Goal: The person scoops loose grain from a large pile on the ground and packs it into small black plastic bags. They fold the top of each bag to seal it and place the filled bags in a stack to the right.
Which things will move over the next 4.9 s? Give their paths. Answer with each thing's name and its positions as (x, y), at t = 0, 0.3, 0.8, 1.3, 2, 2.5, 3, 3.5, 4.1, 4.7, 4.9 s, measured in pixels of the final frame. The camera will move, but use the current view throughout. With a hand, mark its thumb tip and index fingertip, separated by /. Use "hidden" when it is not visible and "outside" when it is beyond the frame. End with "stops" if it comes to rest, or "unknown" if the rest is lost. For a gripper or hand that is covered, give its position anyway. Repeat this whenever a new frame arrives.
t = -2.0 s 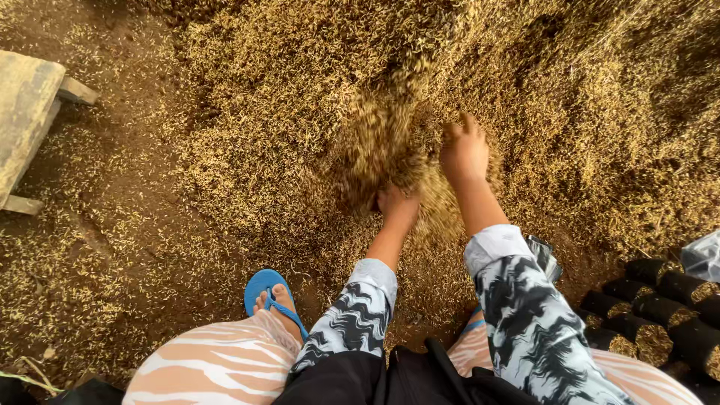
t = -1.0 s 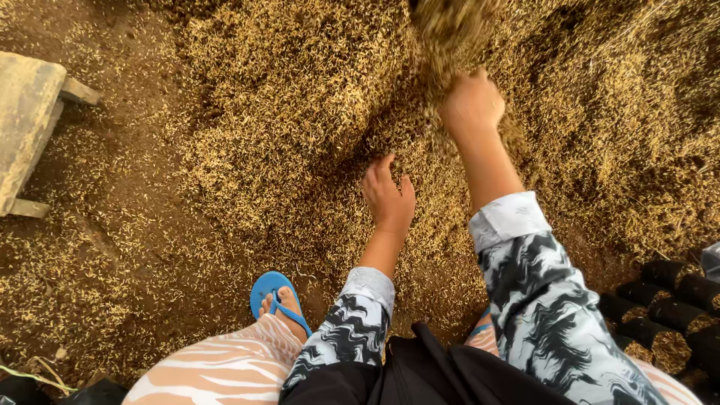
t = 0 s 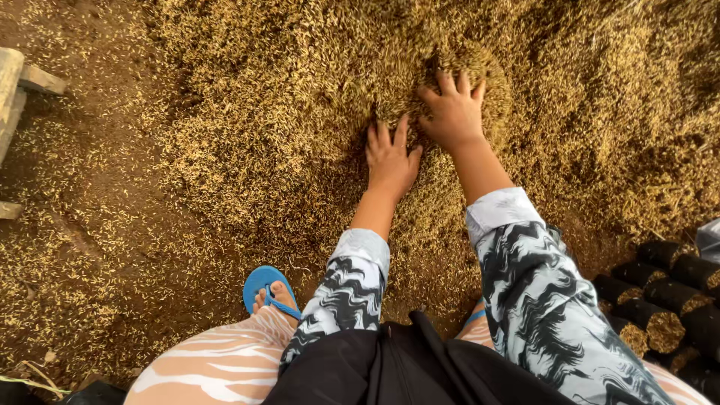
left hand: (420, 148)/(403, 117) (385, 140)/(382, 121) (410, 159)/(377, 138) (478, 141)/(440, 120) (400, 162)/(392, 143) (389, 160)/(384, 139) (365, 164)/(364, 153) (370, 178)/(369, 167) (424, 217)/(423, 204) (464, 152)/(458, 110) (468, 152)/(465, 116)
right hand: (417, 119)/(418, 87) (409, 141)/(413, 111) (407, 176)/(407, 159) (477, 125)/(481, 95) (410, 222)/(383, 213) (422, 169)/(409, 155) (372, 234)/(366, 227) (420, 205)/(408, 191) (461, 221)/(439, 210) (474, 119)/(473, 91) (492, 105)/(494, 78)

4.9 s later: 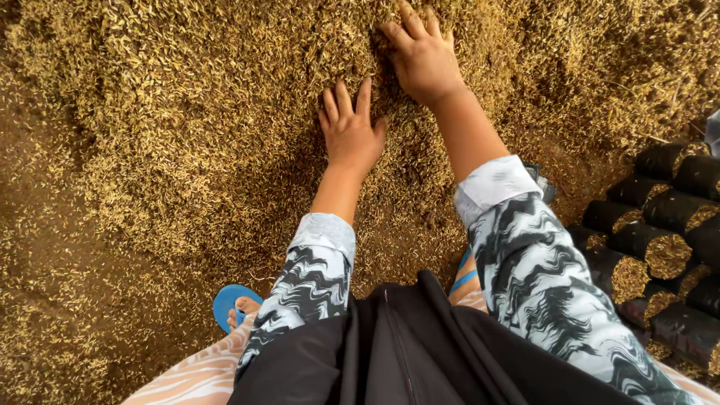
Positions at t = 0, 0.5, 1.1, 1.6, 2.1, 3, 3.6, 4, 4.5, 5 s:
small black plastic bag: hidden hidden hidden hidden hidden hidden (535, 150) (489, 150) (412, 176) (406, 180)
left hand: (384, 123)/(366, 82) (379, 142)/(370, 106) (388, 141)/(375, 104) (386, 139)/(380, 109) (353, 169)/(338, 135) (422, 230)/(429, 201) (446, 180)/(444, 165) (455, 164)/(452, 163) (404, 166)/(412, 169) (396, 172)/(404, 173)
right hand: (393, 58)/(383, 26) (420, 188)/(459, 175) (461, 106)/(495, 64) (433, 82)/(444, 38) (428, 131)/(432, 110) (470, 192)/(467, 180) (523, 170)/(557, 169) (495, 156)/(496, 154) (414, 189)/(425, 175) (421, 178)/(418, 175)

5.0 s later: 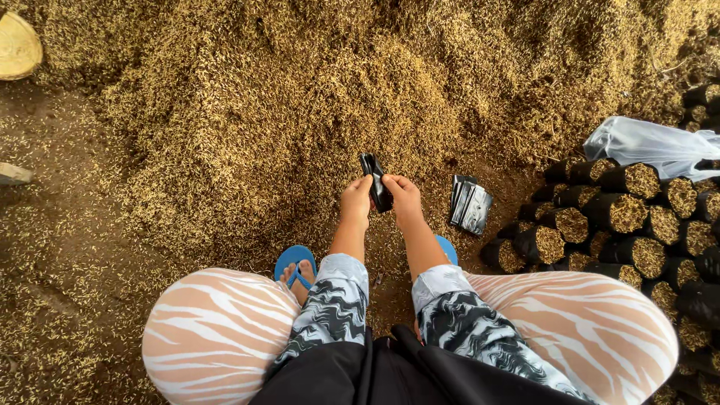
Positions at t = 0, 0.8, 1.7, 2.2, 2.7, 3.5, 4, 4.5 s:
small black plastic bag: (376, 182) (380, 184) (394, 173) (367, 178) (376, 169) (382, 175) (371, 175) (375, 155)
flat folded black plastic bag: hidden (394, 169) (464, 204) stops
left hand: (368, 177)/(374, 179) (365, 180)/(368, 185) (393, 173)/(390, 171) (355, 169)/(354, 174) (369, 173)/(359, 176) (373, 181)/(371, 184) (360, 167)/(360, 170) (355, 175)/(350, 171)
right hand: (386, 178)/(384, 178) (399, 178)/(399, 181) (395, 177)/(398, 175) (373, 173)/(373, 176) (385, 163)/(387, 164) (395, 168)/(397, 173) (381, 163)/(391, 160) (402, 163)/(400, 156)

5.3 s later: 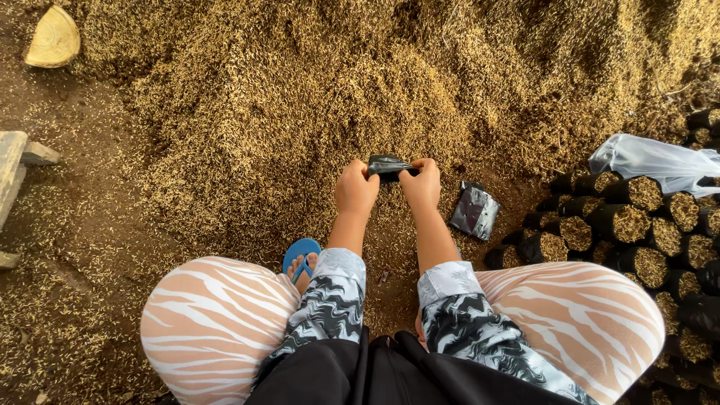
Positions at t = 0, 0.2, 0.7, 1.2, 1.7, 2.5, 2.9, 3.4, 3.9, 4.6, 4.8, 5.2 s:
small black plastic bag: (388, 168) (386, 177) (411, 155) (388, 174) (375, 157) (397, 171) (404, 160) (374, 173) (378, 183) (378, 190) (368, 179) (365, 185)
left hand: (372, 177)/(365, 178) (376, 179)/(368, 176) (377, 152)/(372, 157) (366, 168)/(364, 173) (349, 168)/(348, 171) (376, 170)/(378, 162) (369, 161)/(368, 163) (359, 161)/(355, 165) (366, 170)/(359, 172) (372, 184)/(368, 181) (355, 177)/(352, 180) (351, 181)/(346, 175)
right hand: (407, 177)/(415, 169) (399, 182)/(408, 173) (416, 169)/(415, 167) (395, 184)/(394, 183) (420, 150)/(418, 151) (411, 149)/(405, 159) (386, 169)/(389, 173) (359, 198)/(372, 196) (398, 166)/(386, 170) (381, 168)/(373, 181) (377, 170)/(384, 163) (376, 179)/(379, 175)

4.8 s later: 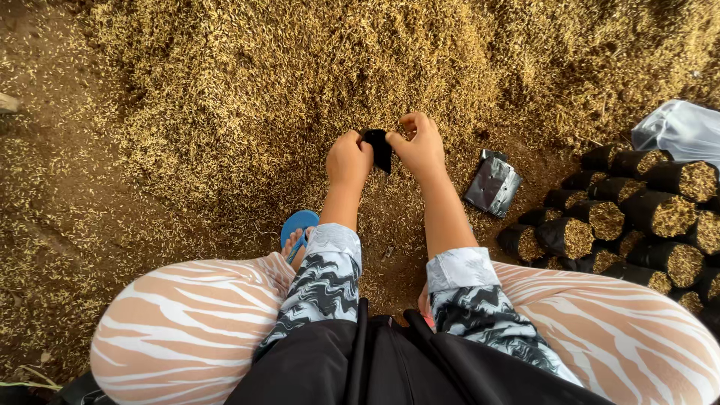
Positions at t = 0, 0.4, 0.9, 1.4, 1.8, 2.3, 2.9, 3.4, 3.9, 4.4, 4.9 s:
small black plastic bag: (379, 149) (375, 154) (360, 153) (380, 172) (381, 173) (379, 176) (385, 176) (379, 176) stops
left hand: (364, 146)/(360, 148) (359, 149)/(354, 142) (342, 144)/(336, 147) (363, 167)/(357, 163) (366, 167)/(360, 166) (364, 167)/(363, 167) (367, 165)/(360, 162) (367, 163)/(365, 162) (364, 165)/(363, 163) (368, 170)/(359, 170) (366, 171)/(366, 171)
right hand: (390, 139)/(399, 130) (388, 147)/(392, 142) (369, 172)/(363, 168) (398, 152)/(414, 121) (408, 146)/(410, 135) (383, 166)/(376, 157) (403, 173)/(407, 150) (387, 167)/(386, 157) (390, 141)/(397, 110) (393, 150)/(394, 142) (396, 153)/(387, 137)

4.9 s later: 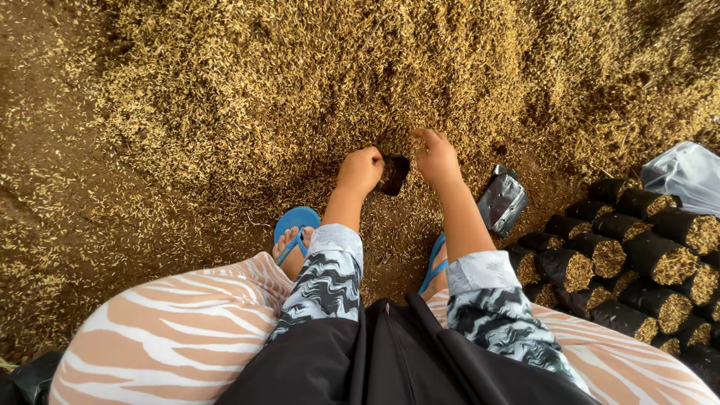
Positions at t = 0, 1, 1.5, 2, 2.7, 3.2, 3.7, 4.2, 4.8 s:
small black plastic bag: (393, 174) (383, 173) (386, 168) (391, 174) (396, 171) (393, 166) (400, 170) (400, 174) (409, 174)
left hand: (382, 163)/(381, 162) (374, 179)/(369, 176) (379, 184)/(378, 184) (386, 190)/(381, 194) (385, 163)/(380, 160) (389, 159)/(391, 145) (393, 156)/(394, 158) (394, 160)/(391, 155) (413, 157)/(406, 150)
right hand: (420, 151)/(413, 131) (404, 157)/(403, 150) (399, 199)/(385, 175) (395, 203)/(390, 189) (402, 180)/(410, 177) (403, 174)/(403, 166) (387, 199)/(392, 178) (408, 186)/(403, 181) (430, 128)/(454, 97)

